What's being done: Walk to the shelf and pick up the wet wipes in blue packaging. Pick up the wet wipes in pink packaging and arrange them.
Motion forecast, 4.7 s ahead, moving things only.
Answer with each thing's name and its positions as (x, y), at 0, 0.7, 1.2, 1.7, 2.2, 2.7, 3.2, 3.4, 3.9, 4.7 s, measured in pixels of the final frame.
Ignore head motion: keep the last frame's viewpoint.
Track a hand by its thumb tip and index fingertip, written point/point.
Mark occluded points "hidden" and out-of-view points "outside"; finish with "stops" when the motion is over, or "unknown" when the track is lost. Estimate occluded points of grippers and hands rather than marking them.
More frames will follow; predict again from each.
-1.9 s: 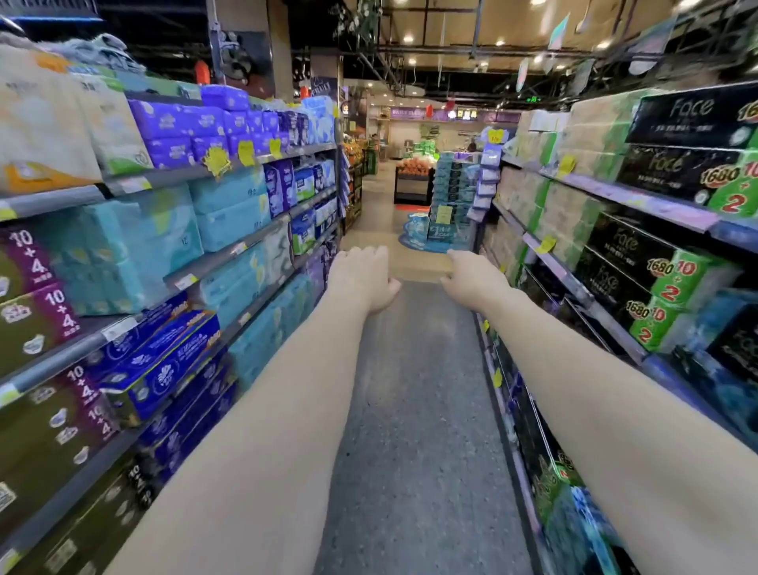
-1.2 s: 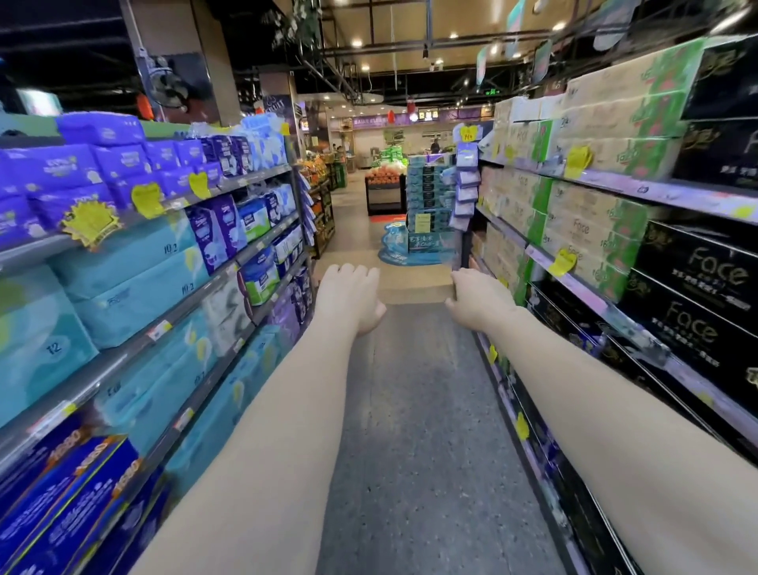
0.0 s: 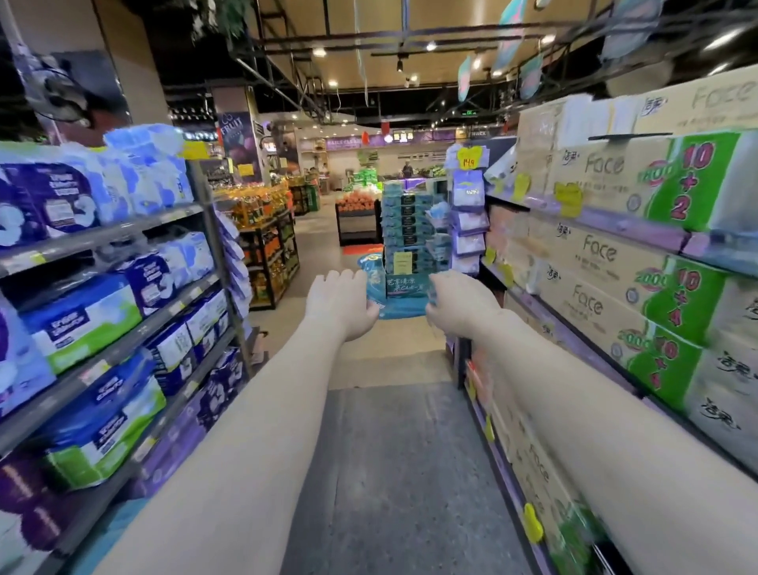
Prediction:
left hand: (371, 300)/(358, 288) (359, 233)/(351, 229) (354, 216)/(349, 213) (368, 211)/(366, 209) (401, 205)/(401, 202) (419, 205)/(422, 202) (433, 207)/(435, 207) (437, 209)/(441, 209) (429, 213)/(441, 212) (435, 202)/(447, 195)
right hand: (428, 302)/(436, 296) (394, 233)/(398, 234) (369, 215)/(374, 213) (387, 211)/(391, 211) (416, 208)/(420, 208) (429, 207)/(437, 204) (436, 208)/(444, 209) (437, 208)/(448, 208) (437, 209)/(446, 210) (440, 202)/(451, 191)

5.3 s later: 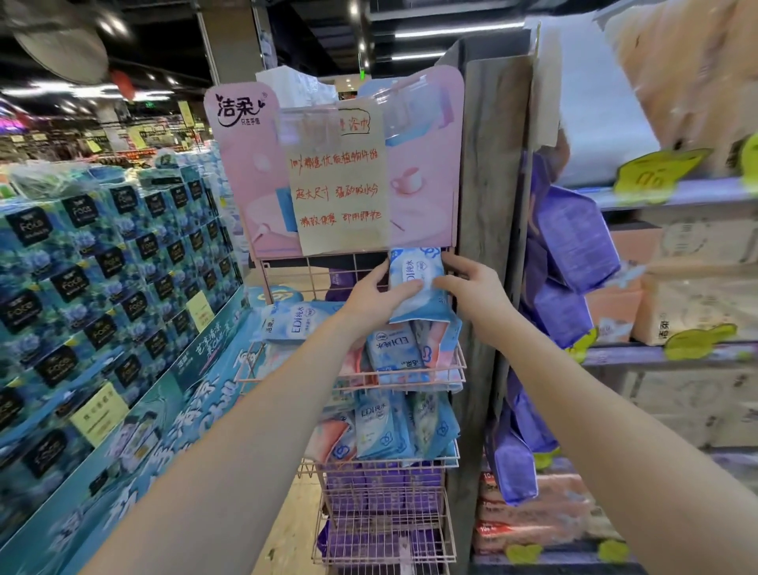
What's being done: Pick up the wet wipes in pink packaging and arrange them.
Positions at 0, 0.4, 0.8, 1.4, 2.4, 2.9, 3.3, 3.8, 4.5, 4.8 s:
large blue and white EDI wipes pack: (418, 283) (395, 289) (381, 300) (366, 297) (366, 291) (355, 276) (343, 272) hidden hidden hidden
large blue and pink 99.9 wipes pack: (441, 343) (436, 329) (430, 318) (417, 284) (407, 280) (390, 280) (378, 279) (348, 279) (326, 282) (320, 285)
small pink wipes pack: hidden hidden hidden hidden (438, 366) (438, 366) (438, 366) (428, 364) (423, 318) (393, 347)
left hand: (421, 281)/(399, 257) (403, 289)/(365, 275) (388, 307)/(367, 296) (384, 303)/(355, 296) (412, 277)/(398, 295) (399, 290)/(385, 284) (385, 286)/(369, 280) (356, 282)/(332, 279) (333, 285)/(314, 279) (329, 287)/(315, 281)
right hand: (437, 284)/(442, 261) (419, 334)/(445, 300) (427, 335)/(437, 300) (420, 305)/(439, 292) (425, 295)/(415, 288) (443, 317)/(432, 301) (421, 360)/(431, 350) (410, 346)/(422, 339) (442, 301)/(445, 290) (410, 339)/(408, 311)

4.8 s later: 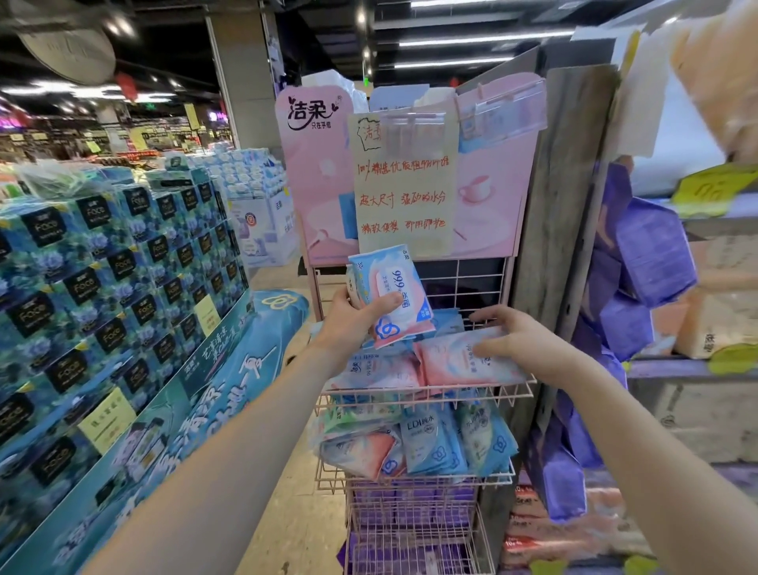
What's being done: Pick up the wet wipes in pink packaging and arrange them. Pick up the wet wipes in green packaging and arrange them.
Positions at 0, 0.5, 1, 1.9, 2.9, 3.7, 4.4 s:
large blue and pink 99.9 wipes pack: (391, 295) (394, 297) (397, 293) (391, 295) (482, 295) (503, 304) (499, 351)
small pink wipes pack: (467, 360) (481, 341) (470, 347) (475, 351) (471, 369) (477, 361) (477, 361)
left hand: (397, 297)/(378, 290) (402, 299)/(372, 289) (405, 298)/(377, 293) (395, 298)/(371, 293) (497, 307)/(449, 286) (467, 289)/(442, 296) (436, 297)/(430, 297)
right hand: (476, 352)/(470, 322) (490, 330)/(505, 315) (462, 332)/(466, 310) (460, 347)/(450, 334) (469, 337)/(456, 326) (505, 296)/(502, 305) (487, 333)/(504, 326)

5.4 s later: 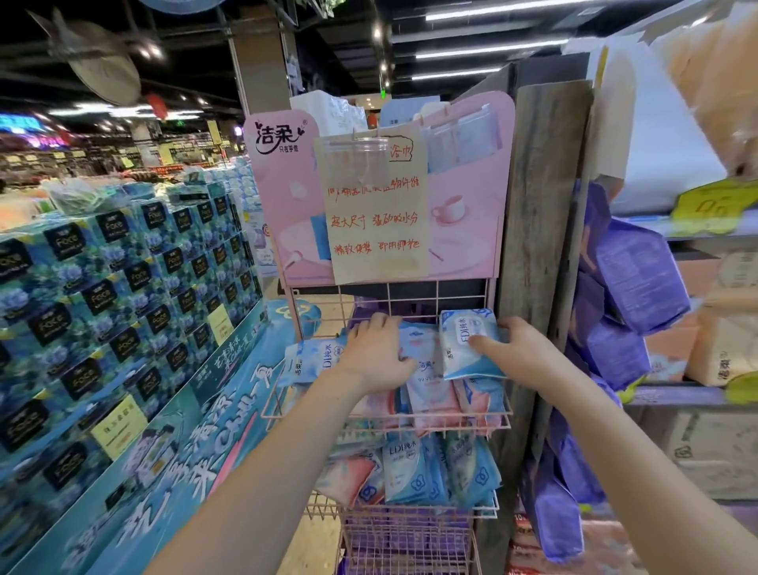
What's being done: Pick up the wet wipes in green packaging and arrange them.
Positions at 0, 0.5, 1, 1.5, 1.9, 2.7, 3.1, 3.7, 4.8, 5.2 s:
small pink wipes pack: (429, 382) (431, 371) (429, 324) (434, 313) (396, 292) (311, 320) (300, 321) (258, 307) (242, 313) (251, 320)
small blue wipes pack: hidden hidden hidden (382, 329) (350, 303) (319, 300) (320, 327) (290, 292) (266, 289) (284, 293)
left hand: (407, 358)/(397, 320) (419, 335)/(410, 327) (405, 292)/(392, 283) (386, 280)/(386, 282) (316, 266)/(314, 275) (302, 315)/(294, 313) (320, 340)/(320, 320) (318, 321)/(314, 298) (293, 333)/(298, 310) (302, 331)/(310, 307)
right hand: (471, 334)/(493, 329) (478, 340)/(490, 320) (449, 330)/(452, 285) (412, 318)/(421, 305) (405, 293)/(407, 271) (364, 308)/(371, 305) (362, 306)/(367, 294) (325, 293)/(323, 279) (342, 315)/(356, 300) (349, 320)/(338, 307)

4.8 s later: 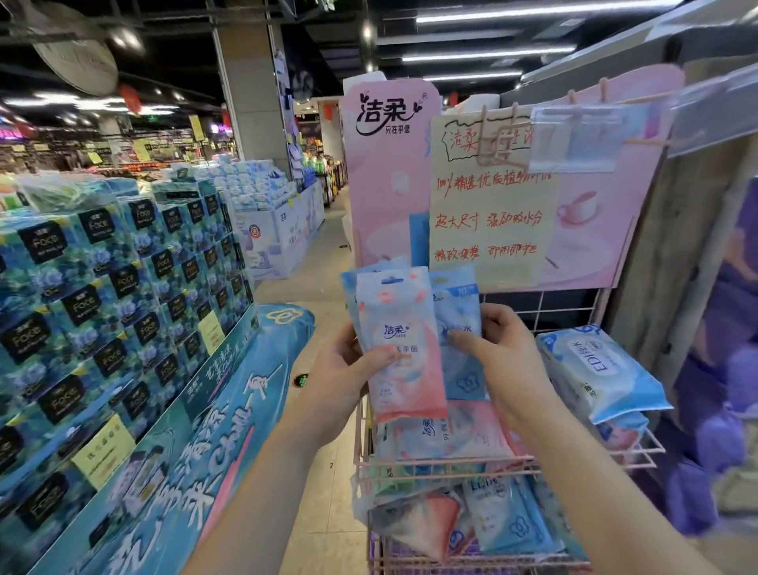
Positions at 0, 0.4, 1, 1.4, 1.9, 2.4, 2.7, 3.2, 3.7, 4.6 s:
small pink wipes pack: (400, 344) (413, 350) (379, 347) (371, 346) (379, 356) hidden hidden hidden hidden hidden
small blue wipes pack: (352, 302) (374, 307) (338, 308) (325, 307) (353, 309) (355, 287) (354, 292) (352, 293) (379, 293) (341, 283)
small pink wipes pack: (444, 434) (444, 434) (418, 435) (437, 428) (435, 358) (382, 365) (382, 369) (379, 371) (397, 386) (354, 362)
small blue wipes pack: (459, 383) (459, 383) (459, 383) (459, 383) (455, 380) (451, 378) (472, 379) (476, 368) (446, 347) (399, 366)
small green and blue wipes pack: hidden hidden hidden hidden (453, 440) (453, 440) (453, 440) (453, 440) (453, 440) (426, 420)
left hand: (394, 358)/(389, 328) (406, 355)/(403, 324) (372, 347)/(363, 315) (364, 344)/(350, 311) (392, 349)/(373, 319) (390, 361)/(356, 322) (393, 369)/(359, 330) (383, 375)/(370, 346) (401, 402)/(391, 360) (365, 364)/(348, 339)
right hand: (448, 333)/(463, 315) (449, 339)/(438, 324) (426, 453)/(422, 409) (438, 430)/(423, 391) (437, 347)/(445, 324) (469, 370)/(476, 347) (463, 386)/(498, 369) (474, 381)/(487, 363) (448, 358)/(457, 322) (427, 431)/(449, 396)

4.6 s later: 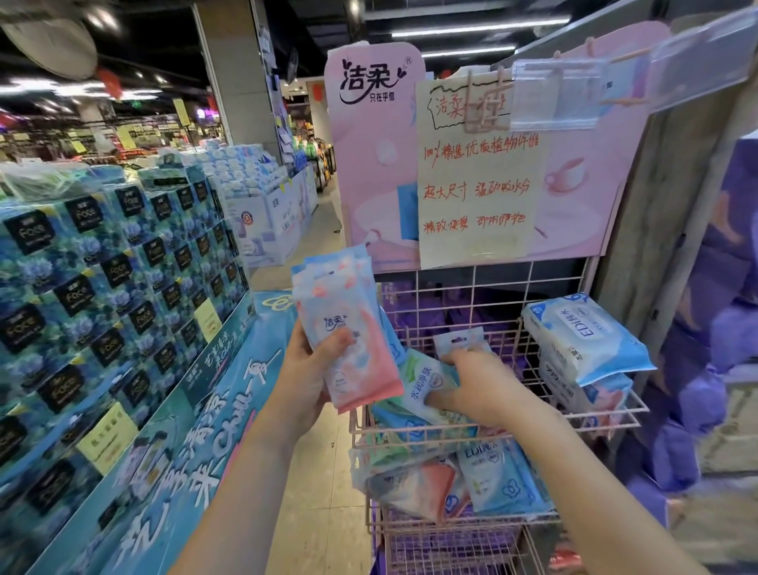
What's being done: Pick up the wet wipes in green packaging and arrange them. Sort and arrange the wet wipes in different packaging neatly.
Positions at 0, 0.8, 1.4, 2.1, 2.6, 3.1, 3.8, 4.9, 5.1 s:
small blue wipes pack: (332, 257) (321, 258) (323, 259) (310, 257) (284, 257) (275, 257) (304, 254) (338, 245) (355, 254)
small pink wipes pack: (347, 336) (329, 338) (336, 339) (319, 341) (299, 346) (292, 351) (320, 345) (356, 338) (375, 345)
small blue wipes pack: (391, 338) (373, 342) (377, 344) (366, 341) (348, 342) (340, 340) hidden hidden hidden
small green and blue wipes pack: (419, 389) (414, 375) (424, 370) (413, 364) (402, 373) (391, 356) (390, 367) (390, 367) hidden
small pink wipes pack: (463, 347) (463, 347) (463, 347) (463, 347) (463, 347) (463, 347) (463, 347) (417, 351) (417, 353)
left hand: (357, 334)/(340, 313) (334, 337)/(324, 315) (344, 342)/(335, 316) (330, 339)/(317, 317) (309, 353)/(304, 323) (292, 351)/(292, 323) (329, 347)/(317, 317) (361, 343)/(347, 309) (382, 351)/(361, 315)
right hand: (421, 400)/(442, 367) (418, 374)/(421, 375) (435, 378)/(438, 389) (410, 380)/(425, 349) (400, 391)/(404, 348) (387, 349)/(397, 335) (417, 345)/(428, 332) (440, 354)/(451, 320) (451, 326)/(460, 309)

